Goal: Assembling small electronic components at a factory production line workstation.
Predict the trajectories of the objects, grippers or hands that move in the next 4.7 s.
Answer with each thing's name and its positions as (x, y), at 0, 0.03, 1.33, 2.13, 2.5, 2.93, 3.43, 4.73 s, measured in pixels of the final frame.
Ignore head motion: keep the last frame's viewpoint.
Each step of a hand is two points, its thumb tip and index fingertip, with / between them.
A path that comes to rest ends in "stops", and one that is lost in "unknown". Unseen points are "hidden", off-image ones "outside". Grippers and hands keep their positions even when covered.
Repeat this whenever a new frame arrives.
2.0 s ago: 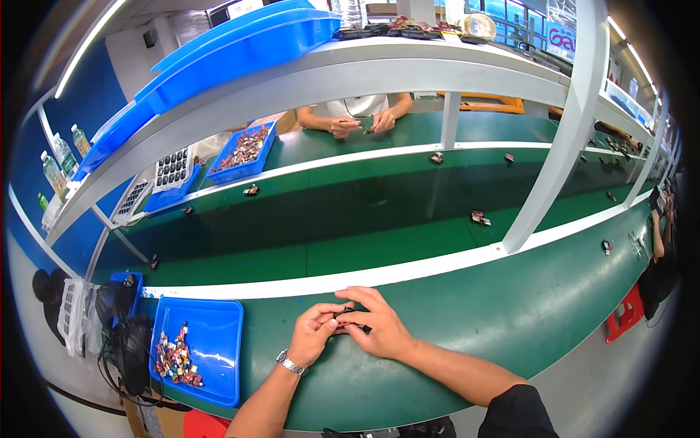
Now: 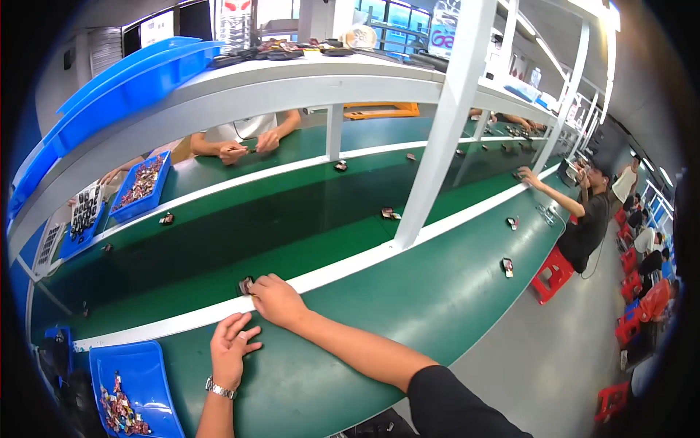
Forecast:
small black electronic module with red circuit board: (247, 286) (245, 287) (209, 325) (224, 315) (226, 318) (223, 321) (221, 322) (292, 234)
small black electronic module with red circuit board: (506, 266) (506, 266) (506, 266) (506, 266) (506, 266) (506, 266) (506, 266) (483, 260)
right hand: (260, 298)/(255, 293) (260, 297)/(256, 292) (251, 330)/(244, 314) (255, 330)/(243, 320) (251, 334)/(241, 322) (254, 329)/(246, 321) (245, 337)/(237, 318) (469, 267)/(483, 251)

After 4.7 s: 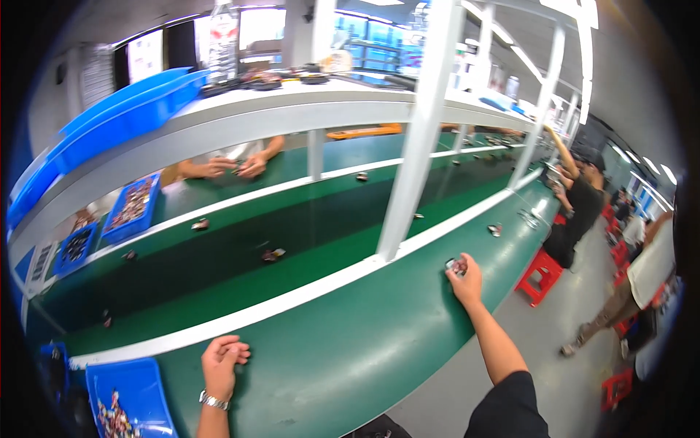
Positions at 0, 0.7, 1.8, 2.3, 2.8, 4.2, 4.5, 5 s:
small black electronic module with red circuit board: (456, 266) (231, 346) (233, 349) (236, 348) (239, 348) (242, 354) (245, 356) (242, 348)
left hand: (232, 347)/(233, 340) (238, 349)/(248, 341) (242, 351)/(246, 336) (243, 352)/(246, 339) (245, 355)/(247, 340) (243, 356)/(244, 347) (244, 355)/(245, 350) (241, 353)/(242, 340)
right hand: (444, 274)/(456, 258) (246, 359)/(238, 330) (258, 359)/(254, 351) (264, 360)/(258, 354) (257, 357)/(254, 352) (253, 354)/(248, 349) stops

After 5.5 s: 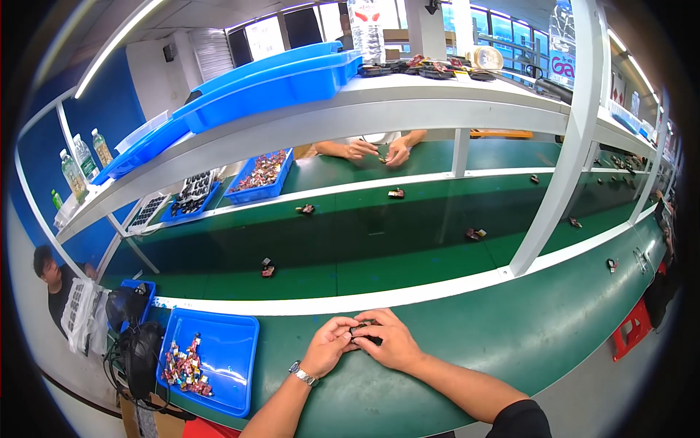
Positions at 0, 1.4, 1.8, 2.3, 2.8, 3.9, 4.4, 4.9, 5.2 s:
small black electronic module with red circuit board: (362, 332) (352, 330) (354, 330) (356, 330) (356, 331) (392, 264) (444, 250) stops
small black electronic module with red circuit board: (267, 268) (267, 268) (267, 268) (267, 268) (267, 268) (267, 268) (267, 268) (303, 298) (381, 354)
left hand: (348, 333)/(355, 323) (347, 333)/(352, 322) (349, 331)/(355, 320) (351, 331)/(358, 320) (351, 331)/(357, 321) (350, 327)/(351, 310) (372, 339)/(357, 353) (358, 326)/(345, 342) (343, 316)/(342, 336)
right hand: (359, 340)/(357, 332) (358, 341)/(352, 331) (362, 336)/(357, 329) (364, 335)/(358, 329) (363, 333)/(359, 328) (388, 274)/(389, 264) (339, 285)/(357, 261) (352, 285)/(362, 262) (387, 326)/(394, 292)

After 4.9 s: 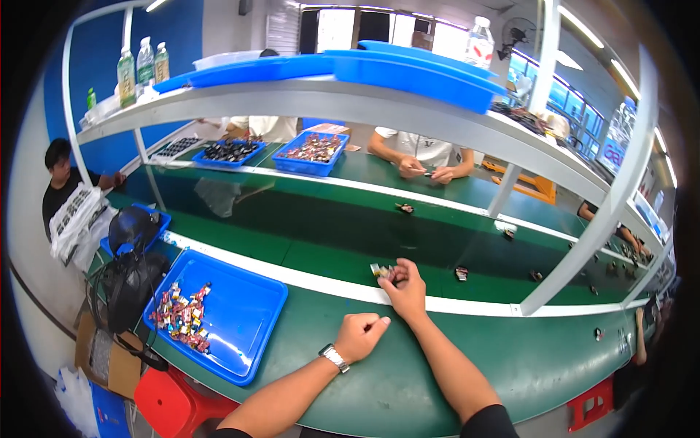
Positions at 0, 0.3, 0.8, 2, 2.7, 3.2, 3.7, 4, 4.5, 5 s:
small black electronic module with red circuit board: (386, 273) (456, 326) (437, 341) (431, 323) stops
left hand: (387, 319)/(369, 332) (374, 307)/(365, 327) (383, 322)/(394, 313) (382, 335)/(391, 321) (381, 331)/(389, 322) (379, 330)/(386, 321) (378, 329)/(384, 318) (376, 327)/(382, 316) (379, 327)/(384, 316) (382, 328)/(388, 319)
right hand: (383, 282)/(399, 263) (410, 327)/(425, 298) (401, 339)/(401, 306) (395, 342)/(395, 335) (391, 338)/(392, 332) (389, 338)/(389, 330) (390, 338)/(390, 330) (387, 339)/(386, 329) (394, 335)/(394, 326) (393, 332)/(395, 327)

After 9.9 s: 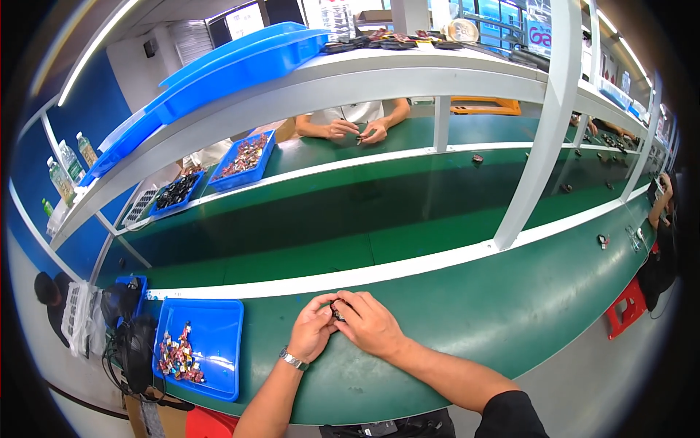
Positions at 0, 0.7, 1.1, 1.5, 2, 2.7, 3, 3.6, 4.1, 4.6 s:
small black electronic module with red circuit board: (336, 311) (333, 314) (336, 311) (342, 310) (337, 312) (339, 313) (340, 313) (339, 311) (375, 236) (394, 227)
right hand: (342, 323)/(339, 303) (346, 323)/(339, 307) (343, 322)/(338, 305) (349, 315)/(346, 305) (344, 321)/(341, 305) (350, 318)/(345, 306) (349, 314)/(347, 309) (344, 322)/(343, 306) (373, 242)/(375, 231) (434, 279)/(443, 276)

